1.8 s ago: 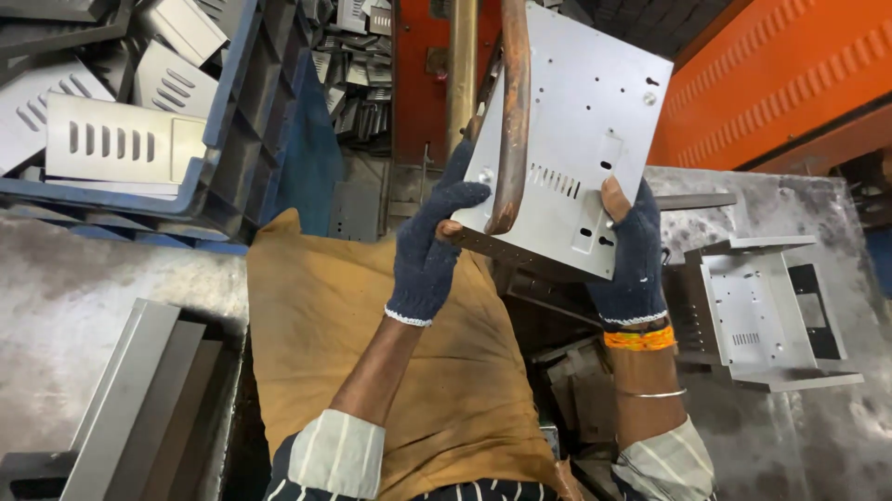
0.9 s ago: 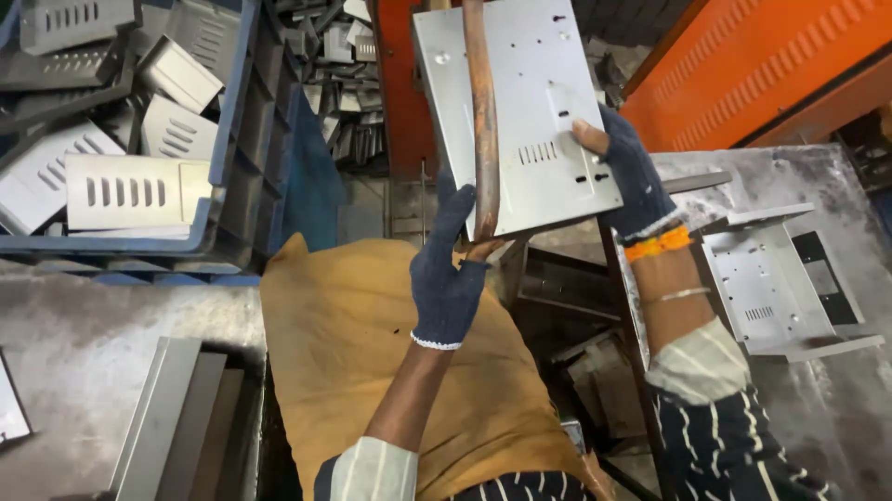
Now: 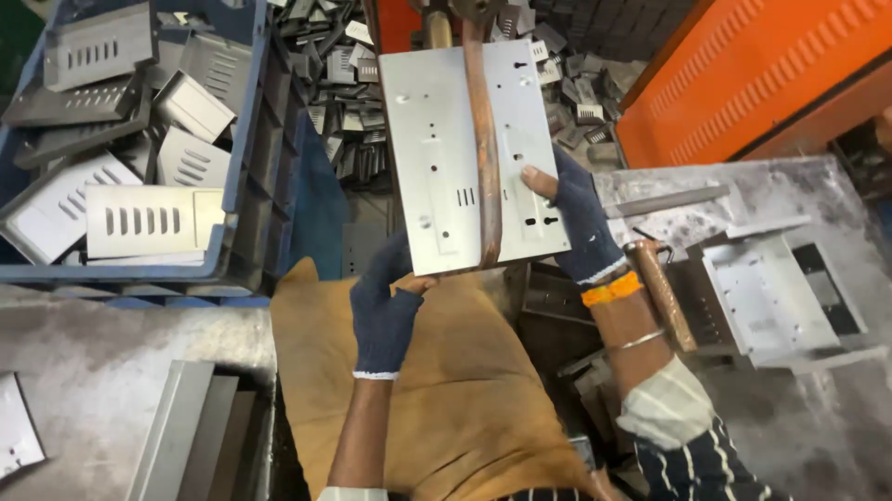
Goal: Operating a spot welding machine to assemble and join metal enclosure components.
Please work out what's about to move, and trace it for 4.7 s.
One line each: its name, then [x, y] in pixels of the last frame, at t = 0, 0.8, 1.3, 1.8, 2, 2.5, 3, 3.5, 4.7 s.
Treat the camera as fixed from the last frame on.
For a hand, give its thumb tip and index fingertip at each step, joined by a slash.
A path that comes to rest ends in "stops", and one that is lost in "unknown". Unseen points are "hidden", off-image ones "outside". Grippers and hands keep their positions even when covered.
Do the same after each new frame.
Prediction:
grey sheet-metal enclosure: [471, 156] [462, 175] [497, 287] [542, 222] [534, 213] [545, 202] [545, 261] [420, 328] [398, 188]
left hand: [427, 275]/[409, 238] [387, 273]/[377, 254] [440, 231]/[432, 221] [473, 265]/[434, 182] [467, 267]/[437, 179] [468, 256]/[448, 177] [371, 268]/[419, 213] [440, 259]/[418, 290] [444, 180]/[407, 199]
right hand: [527, 168]/[515, 137] [513, 185]/[500, 153] [518, 213]/[525, 211] [510, 199]/[537, 224] [503, 202]/[532, 225] [504, 193]/[528, 218] [512, 255]/[541, 266] [581, 254]/[570, 251] [493, 259]/[504, 191]

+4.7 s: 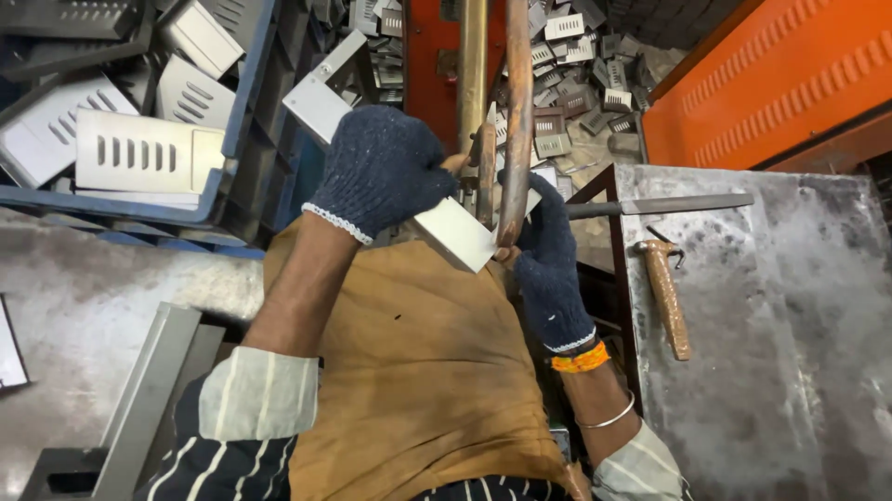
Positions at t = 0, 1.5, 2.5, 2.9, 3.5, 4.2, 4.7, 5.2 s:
grey sheet-metal enclosure: [411, 174] [754, 326] outside outside outside hidden hidden hidden
grey perforated enclosure body: [139, 404] hidden outside outside [274, 316] [412, 195] [671, 240] [545, 274]
louvered metal end panel: [148, 153] [148, 153] [148, 153] [148, 153] [142, 169] [181, 290] [407, 304] [454, 293]
left hand: [462, 164]/[419, 179] [762, 472]/[789, 428] [233, 375]/[179, 344] [108, 454]/[61, 410] [109, 184]/[47, 191] [87, 275]/[119, 247] [377, 278]/[414, 293] [409, 267]/[450, 270]
right hand: [503, 257]/[526, 184] outside/[859, 373] [371, 350]/[341, 333] [190, 466]/[130, 414] [358, 343]/[398, 320] [376, 311]/[401, 267] [583, 258]/[583, 227] [530, 322]/[549, 276]

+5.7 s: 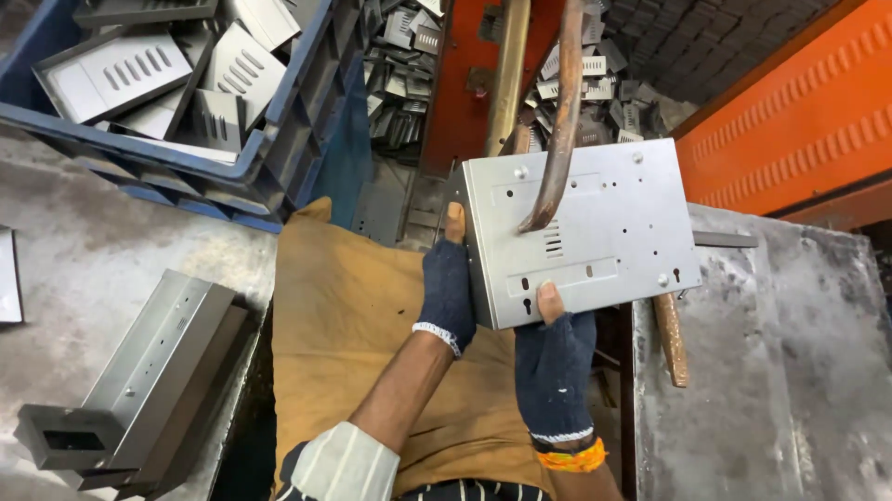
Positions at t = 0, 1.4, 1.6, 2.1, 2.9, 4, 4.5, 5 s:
grey perforated enclosure body: [578, 232] [595, 123] [596, 126] [586, 185] [622, 150] [625, 135] [617, 124] [559, 131]
louvered metal end panel: [471, 248] [480, 155] [482, 157] [529, 273] [553, 258] [586, 249] hidden hidden
left hand: [451, 209]/[482, 224] [522, 192]/[464, 122] [518, 203]/[464, 130] [490, 222]/[498, 181] [507, 217]/[524, 195] [579, 270]/[552, 163] [549, 236]/[530, 157] [473, 244]/[462, 179]
right hand: [547, 289]/[561, 252] [566, 195]/[579, 165] [570, 198]/[574, 170] [644, 225]/[613, 196] [657, 202]/[643, 168] [679, 164]/[657, 134] [665, 154]/[642, 127] [620, 163]/[608, 127]

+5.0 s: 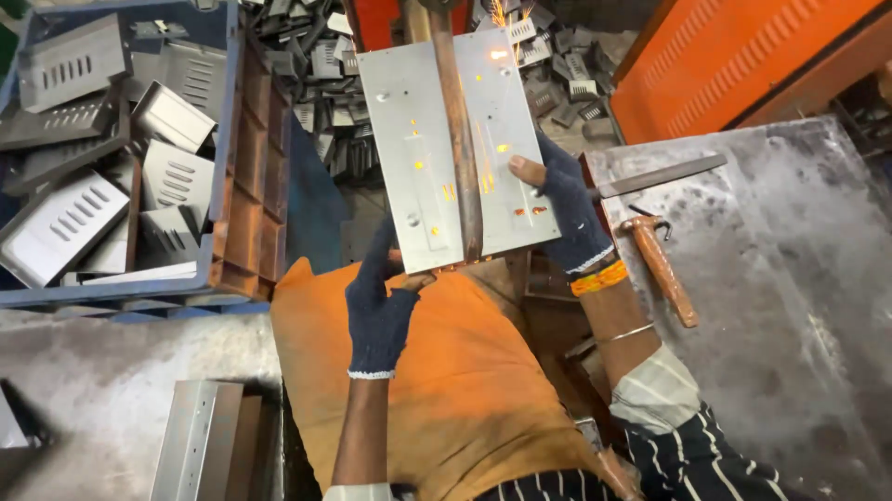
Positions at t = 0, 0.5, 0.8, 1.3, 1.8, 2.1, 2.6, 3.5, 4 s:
grey perforated enclosure body: [460, 150] [403, 164] [464, 141] [473, 253] [550, 196] [552, 197] [535, 185] [462, 363] [478, 344]
louvered metal end panel: hidden hidden hidden hidden [446, 239] [445, 231] [433, 222] [431, 379] [493, 342]
left hand: [423, 277]/[392, 221] [350, 287]/[337, 246] [401, 257]/[388, 223] [438, 221]/[410, 187] [467, 257]/[424, 175] [466, 255]/[430, 169] [448, 242]/[427, 162] [346, 353]/[345, 351] [388, 357]/[393, 388]
right hand: [519, 168]/[504, 131] [480, 173]/[477, 143] [531, 168]/[513, 146] [495, 195]/[503, 201] [496, 193]/[525, 213] [496, 205]/[520, 220] [484, 189]/[507, 200] [491, 325]/[509, 348] [558, 298]/[545, 287]

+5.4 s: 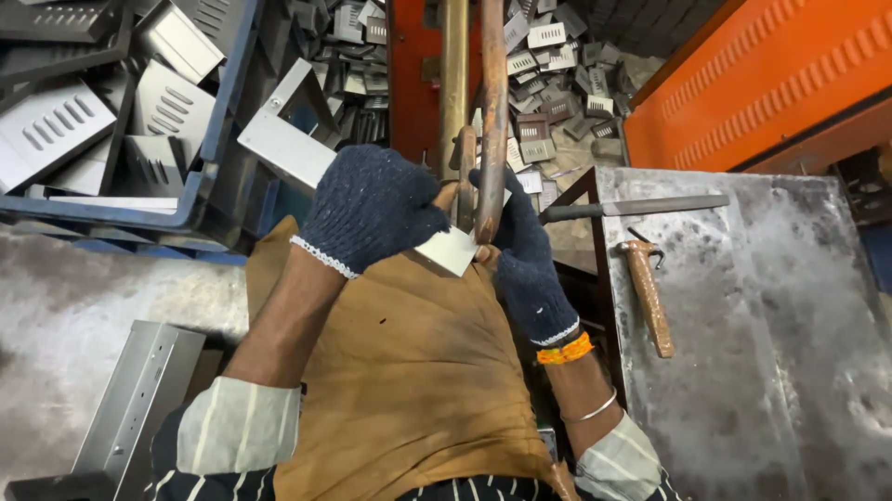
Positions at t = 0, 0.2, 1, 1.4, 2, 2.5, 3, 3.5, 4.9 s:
grey perforated enclosure body: [365, 181] [364, 185] [395, 192] [395, 275] [694, 409] [819, 314] [752, 342] stops
louvered metal end panel: hidden hidden hidden hidden [549, 342] [723, 311] [701, 348] stops
grey perforated enclosure body: [137, 406] [137, 406] [137, 406] [137, 406] [137, 406] [137, 406] [137, 406] [108, 437] [386, 311]
left hand: [451, 199]/[417, 208] [448, 205]/[425, 205] [467, 202]/[442, 195] [461, 215]/[437, 205] [711, 463]/[719, 418] [670, 381]/[657, 359] [436, 341]/[430, 331] [170, 457]/[109, 458] [166, 167]/[126, 140]
right hand: [471, 251]/[496, 168] [474, 256]/[495, 172] [508, 220]/[520, 157] [502, 243]/[530, 167] [773, 335]/[726, 352] [712, 303]/[740, 302] [474, 306]/[477, 304] [289, 411]/[290, 403] [415, 367]/[442, 330]

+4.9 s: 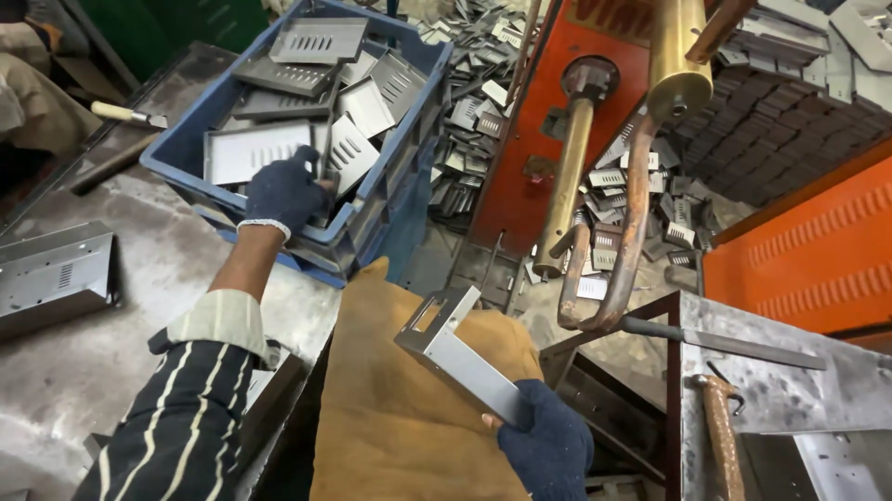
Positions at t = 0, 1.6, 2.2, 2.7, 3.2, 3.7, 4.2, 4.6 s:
grey perforated enclosure body: [460, 359] [742, 350] [656, 317] [638, 330] [632, 327] [636, 322] [651, 266] [652, 256]
louvered metal end panel: [318, 188] [358, 215] [472, 352] [499, 349] [519, 331] [519, 331] [532, 270] [537, 257]
left hand: [332, 188]/[313, 161] [298, 186]/[325, 177] [449, 297]/[509, 317] [485, 287]/[505, 324] [503, 265]/[526, 293] [561, 381]/[512, 294] [581, 333]/[528, 249] [587, 319]/[531, 238]
right hand: [484, 418]/[515, 391] outside [676, 361]/[653, 325] [614, 387]/[631, 356] [613, 384]/[625, 350] [643, 386]/[630, 349] [651, 319]/[636, 294] [650, 306]/[637, 285]

